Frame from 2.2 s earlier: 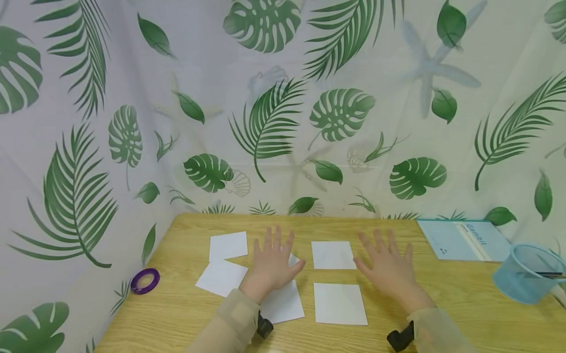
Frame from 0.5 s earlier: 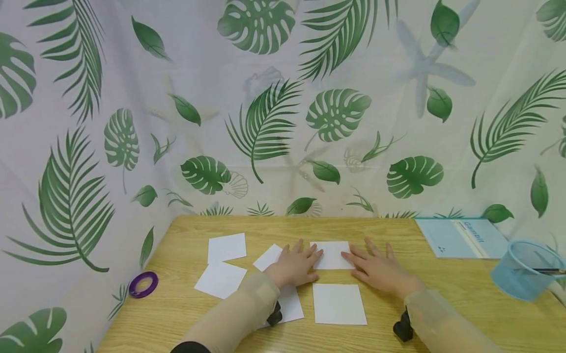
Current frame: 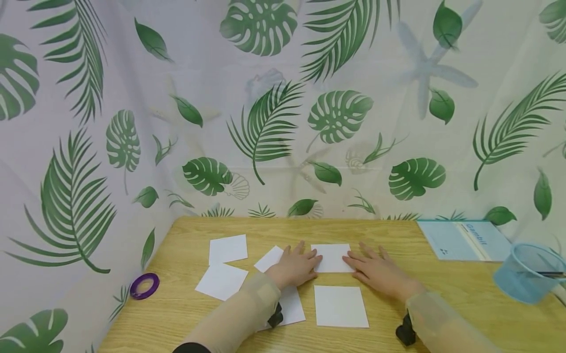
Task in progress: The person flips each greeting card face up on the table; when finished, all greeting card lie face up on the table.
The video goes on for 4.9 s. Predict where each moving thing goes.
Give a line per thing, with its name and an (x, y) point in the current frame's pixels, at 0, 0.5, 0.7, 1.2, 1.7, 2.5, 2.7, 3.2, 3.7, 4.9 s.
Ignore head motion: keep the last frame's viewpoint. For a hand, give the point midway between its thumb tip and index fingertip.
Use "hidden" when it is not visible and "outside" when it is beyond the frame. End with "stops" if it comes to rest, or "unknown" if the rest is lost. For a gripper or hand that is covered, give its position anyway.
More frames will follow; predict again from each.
greeting card with pink flowers: (333, 258) (333, 260) (333, 260) (333, 259) (335, 258) (337, 257) (339, 256) (343, 255) (343, 254) (346, 250)
left hand: (326, 259) (325, 258) (326, 258) (328, 259) (329, 258) (330, 256) (330, 255) (331, 250) (331, 247) (332, 238)
right hand: (351, 257) (353, 258) (353, 259) (354, 258) (355, 258) (358, 255) (358, 254) (362, 249) (363, 250) (369, 241)

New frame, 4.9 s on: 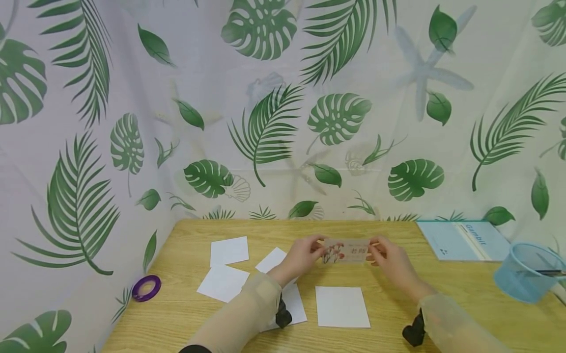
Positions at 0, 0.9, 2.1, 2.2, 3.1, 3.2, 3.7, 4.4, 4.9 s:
greeting card with pink flowers: (347, 251) (349, 250) (356, 242) stops
left hand: (333, 239) (333, 238) (340, 238) (340, 238) (343, 240) stops
right hand: (369, 241) (373, 235) (378, 234) (378, 234) (380, 237) stops

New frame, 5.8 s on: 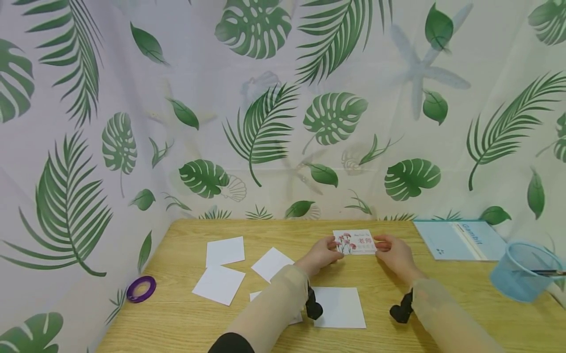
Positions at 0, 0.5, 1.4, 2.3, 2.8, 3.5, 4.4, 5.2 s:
left hand: (344, 239) (339, 235) (335, 242) (333, 268) (331, 287) (329, 300) stops
right hand: (377, 240) (379, 238) (374, 246) (366, 269) (362, 285) (357, 301) stops

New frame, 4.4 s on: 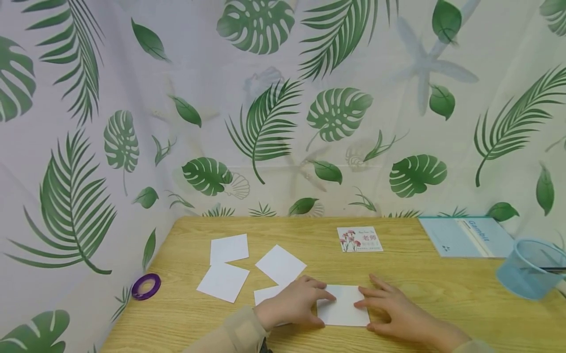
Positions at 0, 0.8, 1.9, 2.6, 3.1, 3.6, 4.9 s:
greeting card with red calligraphy: (342, 305) (343, 303) (346, 294) (346, 288) (348, 283) (350, 278) (363, 268)
left hand: (334, 301) (335, 300) (336, 286) (333, 277) (332, 273) (330, 267) (343, 254)
right hand: (361, 306) (362, 302) (366, 286) (371, 278) (374, 273) (376, 270) (387, 260)

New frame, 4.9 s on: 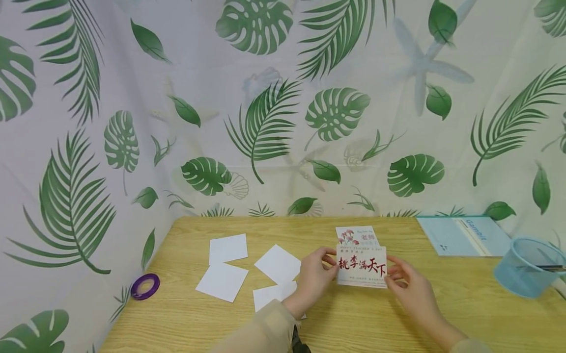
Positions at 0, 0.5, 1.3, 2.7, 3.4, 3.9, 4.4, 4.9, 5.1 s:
left hand: (341, 253) (345, 255) (348, 259) (350, 262) (347, 260) (338, 256) (327, 252) (307, 246) (299, 246)
right hand: (386, 259) (388, 259) (386, 263) (384, 264) (385, 262) (382, 251) (373, 244) (357, 242) (349, 241)

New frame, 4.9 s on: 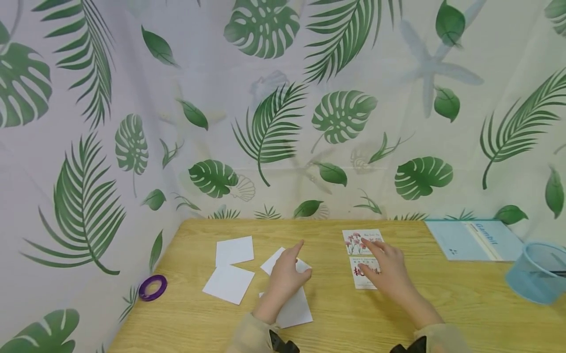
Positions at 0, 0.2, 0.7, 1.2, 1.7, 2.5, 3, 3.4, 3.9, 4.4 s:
left hand: (313, 248) (305, 248) (291, 250) (284, 250) (282, 252) (282, 258) stops
right hand: (364, 245) (356, 244) (339, 243) (325, 244) (314, 247) (309, 262) (308, 267) stops

